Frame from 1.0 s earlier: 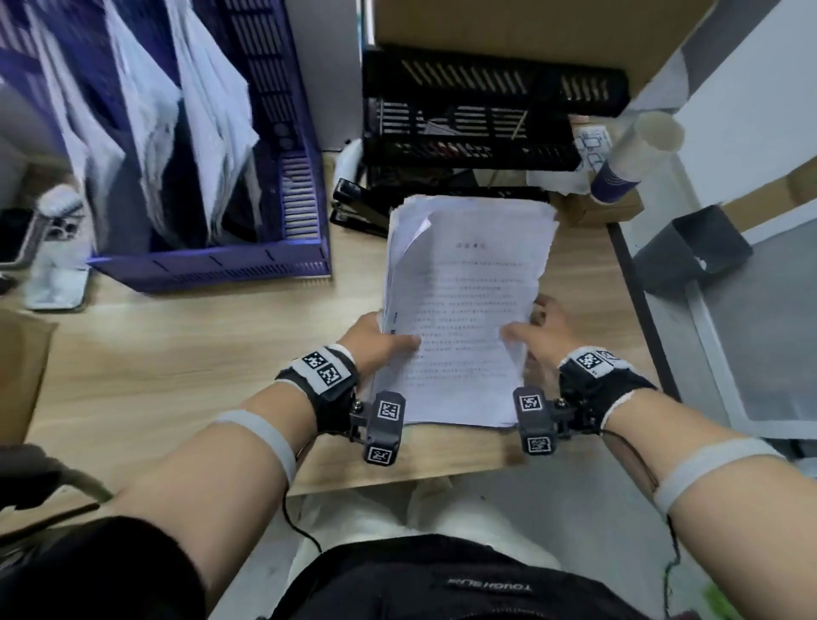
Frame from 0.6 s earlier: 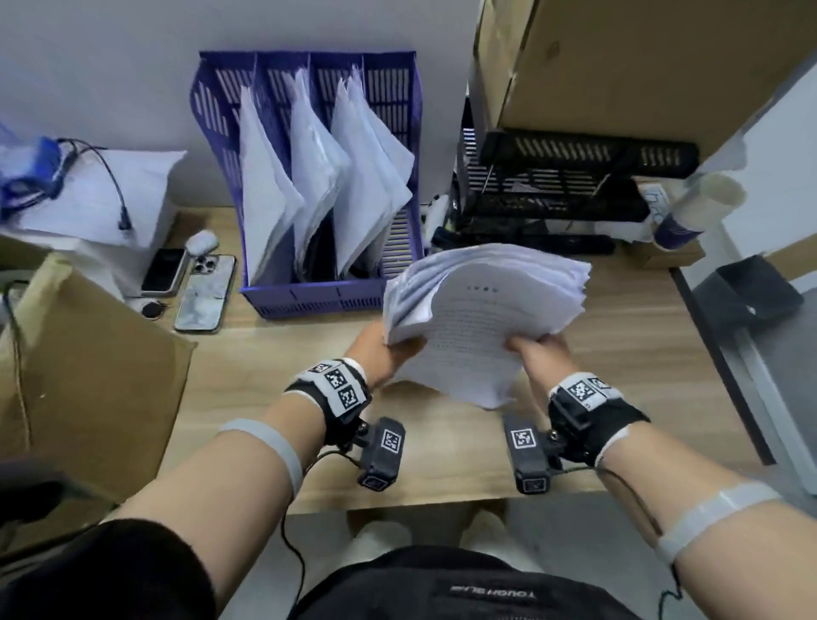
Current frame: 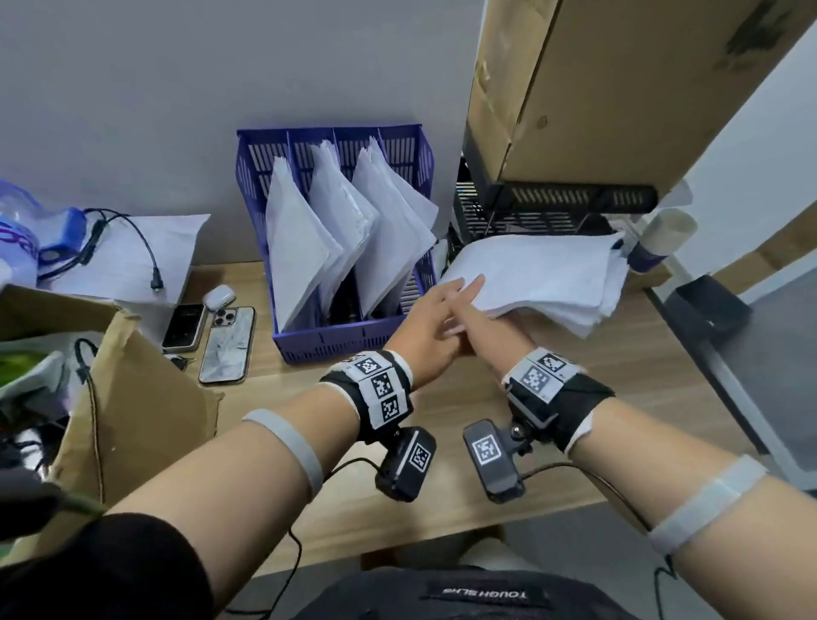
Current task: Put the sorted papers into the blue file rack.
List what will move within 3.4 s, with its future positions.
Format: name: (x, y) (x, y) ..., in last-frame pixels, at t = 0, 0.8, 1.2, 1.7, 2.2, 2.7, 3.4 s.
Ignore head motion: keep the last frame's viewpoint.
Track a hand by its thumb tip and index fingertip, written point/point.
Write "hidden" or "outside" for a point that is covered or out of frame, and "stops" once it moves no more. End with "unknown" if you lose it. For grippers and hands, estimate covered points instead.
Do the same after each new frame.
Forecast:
thick stack of printed white papers: (543, 281) (454, 223) (434, 193) (463, 203) (464, 190) (427, 179) (416, 213)
bundle of white papers: (391, 230) (363, 206) (358, 201) (382, 212) (375, 208) (380, 213) (382, 214)
left hand: (464, 337)/(479, 286) (399, 289)/(367, 247) (398, 285)/(363, 241) (436, 279)/(410, 249) (430, 255)/(400, 245) (432, 284)/(412, 259) (419, 294)/(415, 268)
right hand: (441, 307)/(438, 325) (461, 268)/(448, 259) (445, 236)/(432, 229) (475, 241)/(456, 229) (467, 230)/(454, 218) (429, 228)/(416, 229) (418, 266)/(423, 272)

